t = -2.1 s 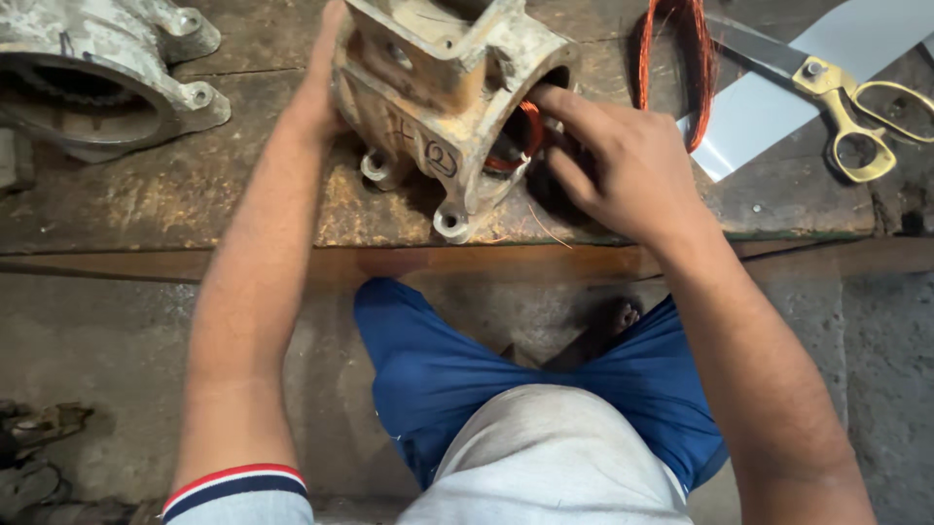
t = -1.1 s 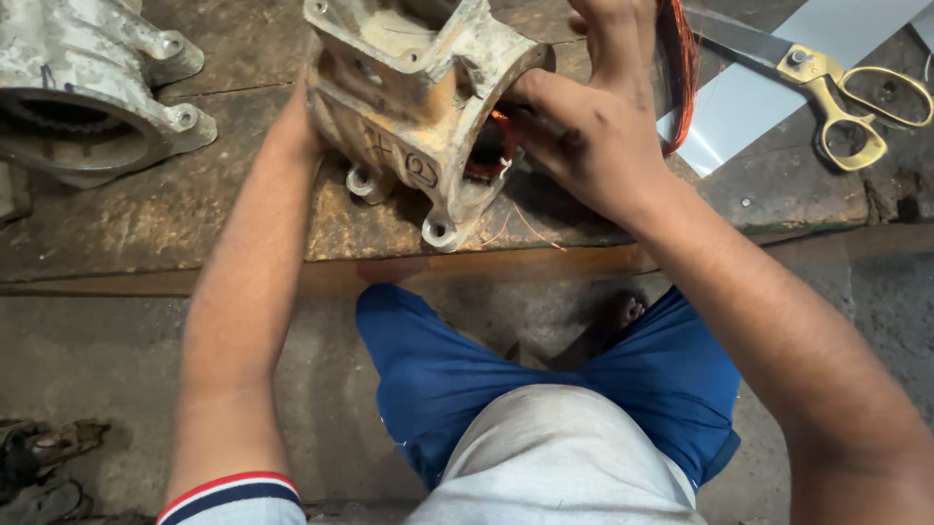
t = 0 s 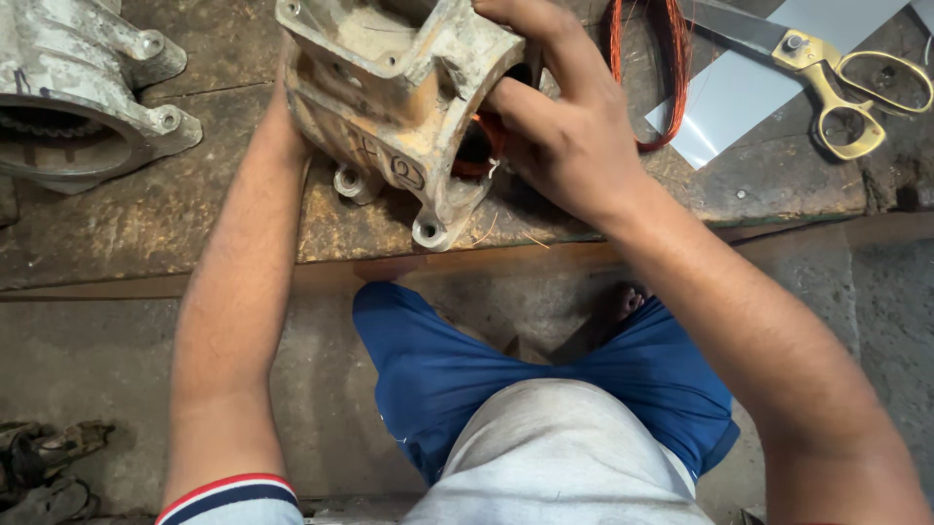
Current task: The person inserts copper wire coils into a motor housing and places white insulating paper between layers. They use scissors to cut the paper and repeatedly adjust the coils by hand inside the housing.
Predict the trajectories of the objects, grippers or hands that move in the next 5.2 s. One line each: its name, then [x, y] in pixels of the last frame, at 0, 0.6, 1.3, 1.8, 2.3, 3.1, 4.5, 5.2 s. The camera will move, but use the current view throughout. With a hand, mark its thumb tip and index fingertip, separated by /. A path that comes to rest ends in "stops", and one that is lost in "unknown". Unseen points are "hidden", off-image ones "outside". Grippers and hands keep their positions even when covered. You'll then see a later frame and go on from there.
rust-stained motor housing marked 2: [404, 95] [407, 95] [400, 93] [388, 91] [410, 110] [384, 93] [403, 98] [404, 105]
right hand: [492, 119]/[495, 96] [518, 108]/[511, 84] [513, 103]/[507, 70] [490, 93]/[491, 63] [517, 116]/[521, 78] [495, 111]/[503, 83] [501, 129]/[498, 82] [513, 136]/[513, 101]

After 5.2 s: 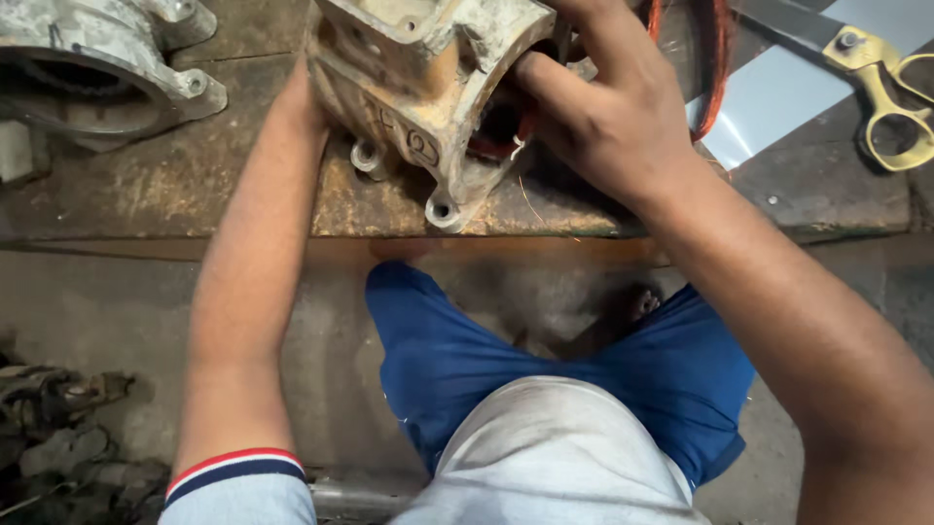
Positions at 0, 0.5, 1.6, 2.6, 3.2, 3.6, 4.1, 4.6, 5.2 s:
left hand: [366, 12]/[399, 4] [369, 18]/[402, 10] [379, 33]/[406, 24] [385, 35]/[409, 27] [389, 35]/[410, 27] [390, 37]/[410, 30] [378, 11]/[409, 17] [372, 1]/[404, 10] outside/[404, 8]
right hand: [534, 116]/[534, 78] [538, 106]/[521, 79] [544, 97]/[525, 76] [540, 90]/[519, 68] [538, 87]/[543, 60] [548, 100]/[531, 77] [537, 95]/[555, 21] [537, 93]/[548, 12] [544, 94]/[529, 38]

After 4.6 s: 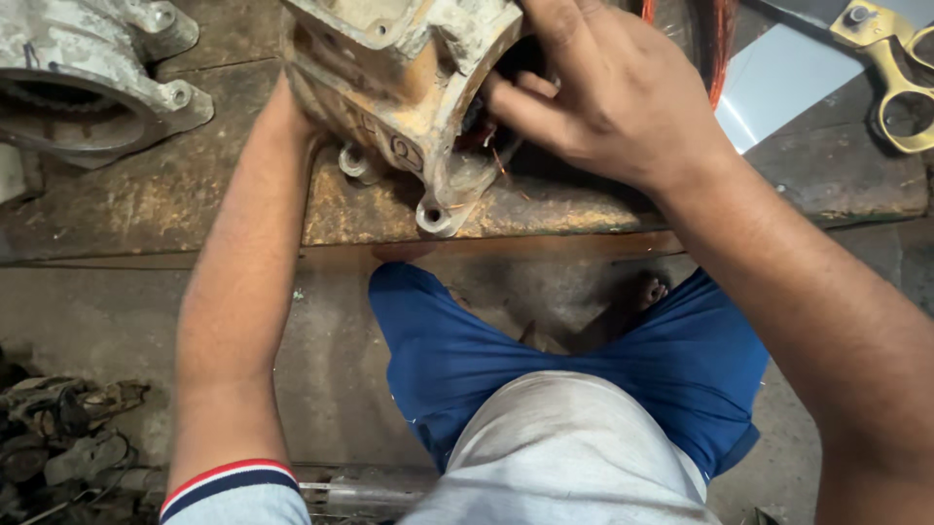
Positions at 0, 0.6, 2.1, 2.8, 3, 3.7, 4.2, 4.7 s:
rust-stained motor housing marked 2: [406, 80] [408, 76] [420, 78] [383, 61] [384, 74] [392, 80] stops
copper wire coil: [483, 128] [481, 129] [477, 149] hidden hidden [483, 125] stops
gold-handled scissors: [864, 23] [864, 23] [864, 23] [864, 23] [864, 23] [864, 23] [893, 10] outside
long white insulating paper strip: [795, 73] [795, 73] [795, 73] [795, 73] [795, 73] [795, 73] outside outside
left hand: outside/[383, 4] outside/[382, 3] outside [469, 186]/[427, 169] [464, 159]/[437, 165] [532, 293]/[522, 277] [778, 221]/[761, 129] [769, 218]/[764, 154]
right hand: [519, 86]/[523, 1] [527, 86]/[505, 30] [510, 105]/[486, 22] [512, 125]/[481, 93] [529, 109]/[490, 90] [820, 119]/[811, 47] [876, 200]/outside [886, 320]/[881, 303]

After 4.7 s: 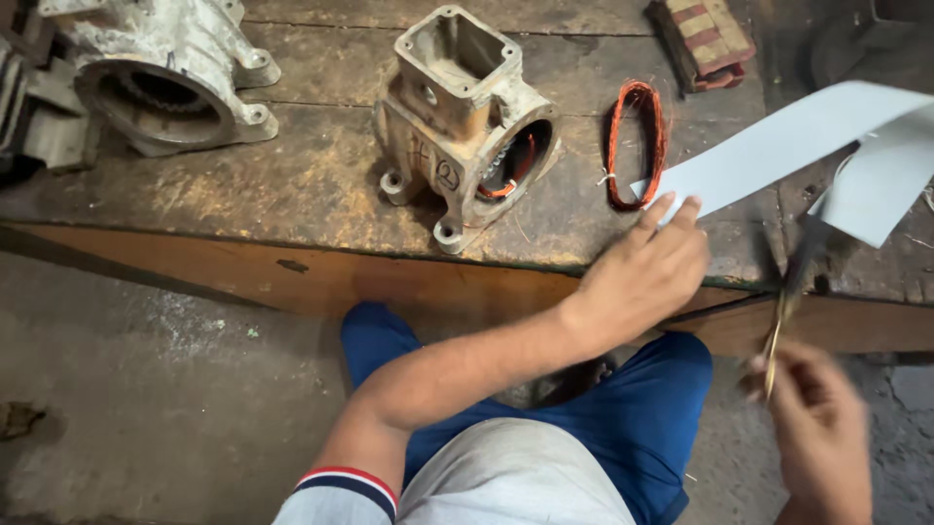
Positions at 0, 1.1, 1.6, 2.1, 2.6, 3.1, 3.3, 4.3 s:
gold-handled scissors: [785, 303] [656, 356] [655, 345] [666, 361] [812, 277] [798, 159] stops
long white insulating paper strip: [817, 124] [887, 320] [807, 290] [851, 325] outside [769, 128] stops
small white paper piece: hidden hidden hidden [715, 288] [678, 219] [629, 309] [611, 340] [550, 302]
left hand: [687, 278]/[685, 235] [694, 229]/[695, 214] [703, 241]/[697, 228] [745, 249]/[745, 259] [691, 169]/[679, 174] [615, 315]/[631, 293] [604, 320]/[605, 303] [539, 292]/[538, 287]
right hand: [759, 366]/[758, 359] [635, 409]/[620, 385] [620, 381]/[613, 378] [633, 404]/[627, 404] [770, 333]/[803, 338] [713, 310]/[711, 289] [615, 349]/[622, 317] [571, 307]/[572, 291]

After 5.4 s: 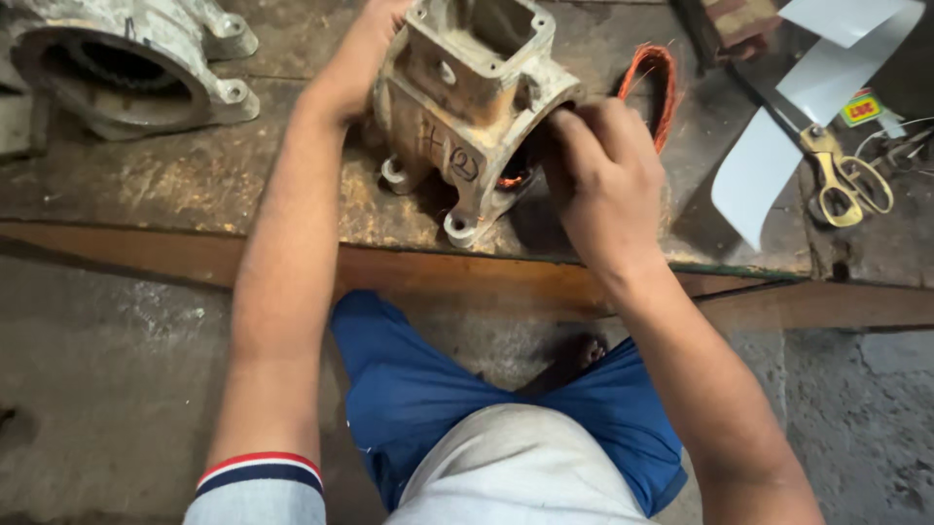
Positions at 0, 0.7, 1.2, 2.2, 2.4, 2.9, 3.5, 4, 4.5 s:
rust-stained motor housing marked 2: [471, 114] [463, 128] [461, 126] [484, 109] [480, 108] [479, 101] [480, 102] [490, 96] [453, 118]
copper wire coil: [514, 176] [514, 176] [514, 176] [533, 151] [512, 171] [507, 171] [503, 171] [504, 167] hidden
left hand: [426, 22]/[457, 36] [387, 19]/[436, 46] [388, 22]/[435, 49] [517, 171]/[463, 89] [487, 170]/[459, 106] [499, 189]/[477, 181] [503, 185]/[483, 181] [500, 217]/[493, 192] [460, 201]/[376, 137]
right hand: [556, 154]/[559, 124] [543, 153]/[544, 124] [542, 152]/[550, 135] [627, 204]/[660, 189] [599, 209]/[609, 175] [528, 185]/[549, 158] [536, 160]/[561, 125] [550, 143]/[580, 96] [581, 261]/[599, 187]

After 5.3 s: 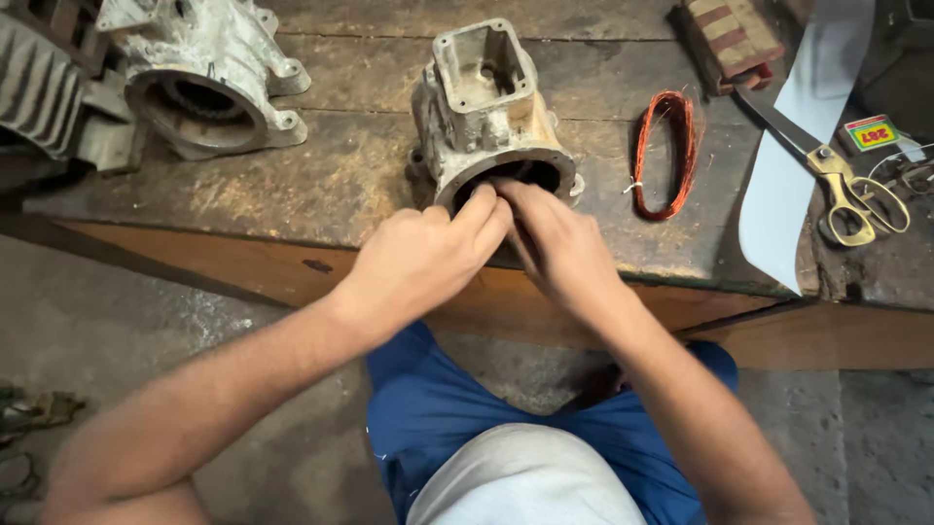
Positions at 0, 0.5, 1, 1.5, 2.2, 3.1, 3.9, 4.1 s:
rust-stained motor housing marked 2: [490, 128] [499, 120] [497, 130] [497, 128] [493, 130] [486, 128] [478, 136] [471, 125]
copper wire coil: hidden hidden [472, 191] [467, 194] [461, 199] [478, 191] [518, 157] [532, 146]
left hand: [478, 231]/[493, 198] [475, 219]/[483, 196] [430, 231]/[453, 205] [449, 206]/[459, 194] [451, 203]/[426, 179] [444, 191]/[411, 137] [385, 109]/[381, 33] [392, 123]/[383, 85]
right hand: [508, 222]/[506, 176] [517, 198]/[515, 174] [520, 246]/[495, 209] [513, 245]/[489, 197] [507, 253]/[485, 203] [502, 263]/[482, 218] [535, 320]/[534, 274] [523, 279]/[547, 207]

